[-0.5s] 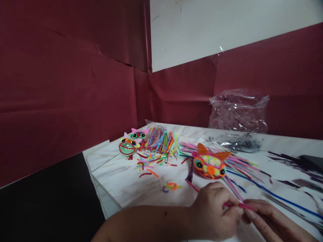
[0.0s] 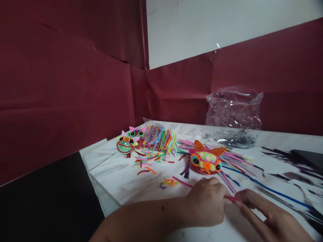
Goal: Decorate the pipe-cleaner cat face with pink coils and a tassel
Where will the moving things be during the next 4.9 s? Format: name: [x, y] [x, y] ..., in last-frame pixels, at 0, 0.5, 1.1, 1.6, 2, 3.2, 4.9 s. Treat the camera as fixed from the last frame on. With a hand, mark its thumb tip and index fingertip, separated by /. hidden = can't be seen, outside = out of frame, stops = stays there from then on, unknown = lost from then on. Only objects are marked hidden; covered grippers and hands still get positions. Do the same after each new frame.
left hand: [230, 202]/[228, 200] [229, 204]/[228, 202] [233, 201]/[233, 202] [229, 201]/[228, 200] [228, 197]/[230, 200] [228, 205]/[231, 207] [232, 200]/[233, 204]
right hand: [238, 204]/[238, 208] [238, 206]/[241, 215] [239, 206]/[235, 204] [236, 202]/[238, 208] [233, 202]/[230, 200] [234, 206]/[236, 212] [235, 203]/[232, 200]

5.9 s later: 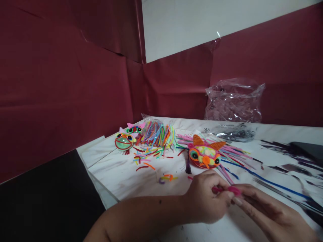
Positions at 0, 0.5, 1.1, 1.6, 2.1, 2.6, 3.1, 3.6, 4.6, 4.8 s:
pink pipe cleaner coil: [234, 190] [231, 191] [233, 193] [230, 187] [228, 194] [228, 182] [229, 187] [228, 187] [229, 193] [228, 184]
left hand: [232, 192]/[232, 196] [228, 195]/[228, 195] [226, 195]/[226, 198] [225, 189]/[225, 195] [219, 189]/[223, 196] [225, 183]/[225, 190] [221, 186]/[223, 193] [223, 188]/[225, 195] [223, 194]/[226, 199] [225, 186]/[226, 192]
right hand: [234, 201]/[230, 193] [236, 199]/[234, 197] [230, 196]/[232, 201] [234, 187]/[233, 195] [239, 198]/[233, 200] [235, 187]/[230, 189] [231, 187]/[232, 195] [231, 192]/[229, 195] [234, 195]/[234, 203] [232, 189]/[228, 189]

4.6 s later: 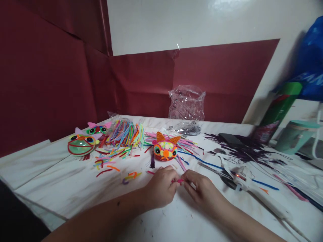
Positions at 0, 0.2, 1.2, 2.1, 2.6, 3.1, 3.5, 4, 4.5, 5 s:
pink pipe cleaner coil: [180, 181] [179, 174] [179, 179] [180, 177] [179, 170] [183, 173] [182, 176] [182, 173] [182, 179] [182, 173]
left hand: [176, 183]/[178, 187] [177, 176]/[177, 181] [178, 178]/[176, 185] [178, 176]/[174, 181] [178, 171]/[176, 177] [178, 175]/[179, 182] [178, 177]/[177, 182] [180, 176]/[179, 183] [177, 178]/[178, 185] [178, 174]/[178, 181]
right hand: [183, 181]/[183, 188] [180, 177]/[178, 178] [181, 180]/[181, 184] [185, 180]/[184, 183] [181, 174]/[179, 174] [183, 172]/[183, 179] [182, 176]/[185, 183] [183, 174]/[184, 181] [183, 181]/[184, 186] [183, 176]/[181, 179]

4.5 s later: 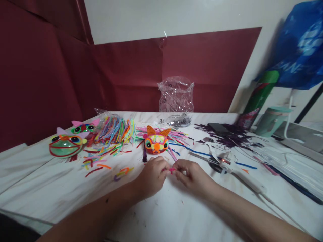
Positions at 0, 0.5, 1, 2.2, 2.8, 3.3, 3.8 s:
right hand: [172, 172]/[174, 176] [171, 167]/[171, 170] [173, 170]/[173, 176] [171, 174]/[175, 182] [172, 171]/[171, 174] [172, 168]/[176, 177] [176, 176]/[176, 180]

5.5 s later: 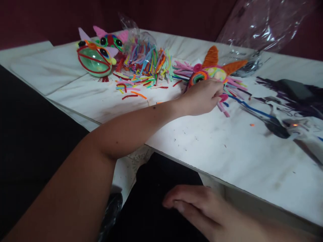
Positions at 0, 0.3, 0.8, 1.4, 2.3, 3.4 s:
pink pipe cleaner coil: [223, 98] [222, 96] [226, 88] [233, 99] [234, 98] [231, 104]
left hand: [217, 92]/[215, 101] [216, 96]/[213, 101] [225, 89]/[215, 95] [221, 100]/[221, 105] [224, 100]/[222, 105] [221, 103]/[221, 109]
right hand: [171, 197]/[159, 199] [163, 178]/[162, 162] [290, 77]/[272, 77] [240, 97]/[234, 108] [243, 96]/[235, 108] [234, 104]/[230, 111]

